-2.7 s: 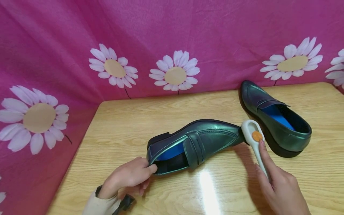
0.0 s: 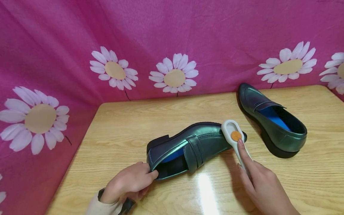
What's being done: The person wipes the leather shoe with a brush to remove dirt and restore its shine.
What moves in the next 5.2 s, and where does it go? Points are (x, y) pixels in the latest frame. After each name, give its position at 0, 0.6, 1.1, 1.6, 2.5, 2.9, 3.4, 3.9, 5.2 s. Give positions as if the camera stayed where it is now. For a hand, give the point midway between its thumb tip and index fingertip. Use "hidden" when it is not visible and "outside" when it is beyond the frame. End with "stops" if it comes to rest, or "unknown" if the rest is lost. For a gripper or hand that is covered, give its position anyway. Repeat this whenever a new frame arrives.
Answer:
white shoe brush with orange button: (237, 143) (216, 142) (211, 142) (214, 140) (223, 129) (206, 137) (199, 143) (189, 148) (200, 145)
right hand: (237, 153) (217, 150) (212, 151) (215, 148) (223, 138) (208, 146) (203, 150) (195, 158) (203, 155)

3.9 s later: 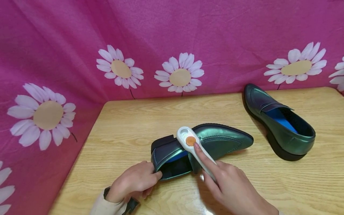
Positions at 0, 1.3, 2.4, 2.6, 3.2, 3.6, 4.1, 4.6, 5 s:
white shoe brush with orange button: (194, 148) (205, 145) (201, 142) (201, 142) (201, 144) (206, 139) (183, 163) (204, 144) (196, 152)
left hand: (159, 179) (159, 179) (159, 176) (158, 176) (159, 180) (160, 180) (162, 184) (162, 182) (159, 171)
right hand: (199, 158) (208, 155) (208, 150) (209, 148) (207, 153) (211, 148) (191, 172) (209, 156) (202, 162)

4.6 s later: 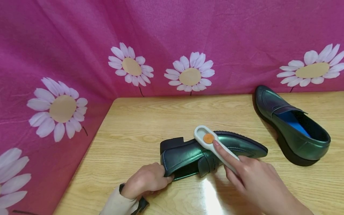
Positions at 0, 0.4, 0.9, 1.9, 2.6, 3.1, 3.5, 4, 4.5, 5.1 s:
white shoe brush with orange button: (213, 145) (205, 152) (201, 152) (208, 143) (197, 144) (179, 157) (174, 165) (188, 142) (189, 157) (219, 146)
left hand: (169, 180) (166, 169) stops
right hand: (217, 157) (211, 162) (206, 162) (210, 151) (201, 153) (185, 161) (181, 168) (192, 151) (194, 164) (222, 155)

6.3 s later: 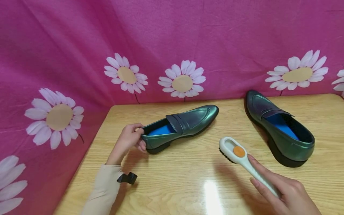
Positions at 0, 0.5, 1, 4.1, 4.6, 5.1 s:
green leather loafer: (180, 127) (151, 128) (149, 126) (144, 127) stops
green leather loafer: (279, 127) (279, 127) (279, 127) (269, 140) (225, 151) (216, 153)
white shoe brush with orange button: (245, 159) (244, 160) (244, 161) hidden (280, 148) (232, 163)
left hand: (149, 130) (125, 131) (124, 130) (255, 144) (194, 143) (180, 140)

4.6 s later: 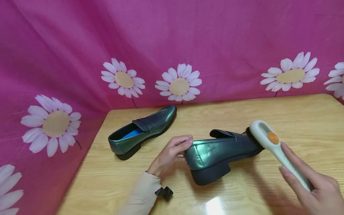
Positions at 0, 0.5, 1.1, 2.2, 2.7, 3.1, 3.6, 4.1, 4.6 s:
green leather loafer: (223, 152) (215, 155) (214, 155) (214, 155) (213, 154) (212, 153) (211, 152) stops
white shoe brush with orange button: (276, 148) (230, 164) (193, 166) (182, 174) (188, 168) (201, 152) (201, 153) (194, 163) (197, 172)
left hand: (192, 145) (178, 143) (176, 143) (176, 144) (175, 143) (176, 142) (177, 143) (179, 146) (179, 146)
right hand: (282, 153) (235, 170) (202, 175) (191, 181) (194, 179) (204, 168) (205, 166) (202, 174) (205, 180)

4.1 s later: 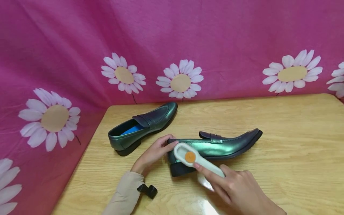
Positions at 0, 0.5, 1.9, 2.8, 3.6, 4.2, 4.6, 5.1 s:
white shoe brush with orange button: (196, 160) (198, 169) (234, 151) (233, 154) (241, 154) (239, 155) (251, 148) (246, 152)
left hand: (179, 143) (180, 143) (182, 140) (183, 130) stops
right hand: (203, 171) (206, 177) (237, 164) (240, 167) (242, 168) (239, 169) (247, 161) (247, 163)

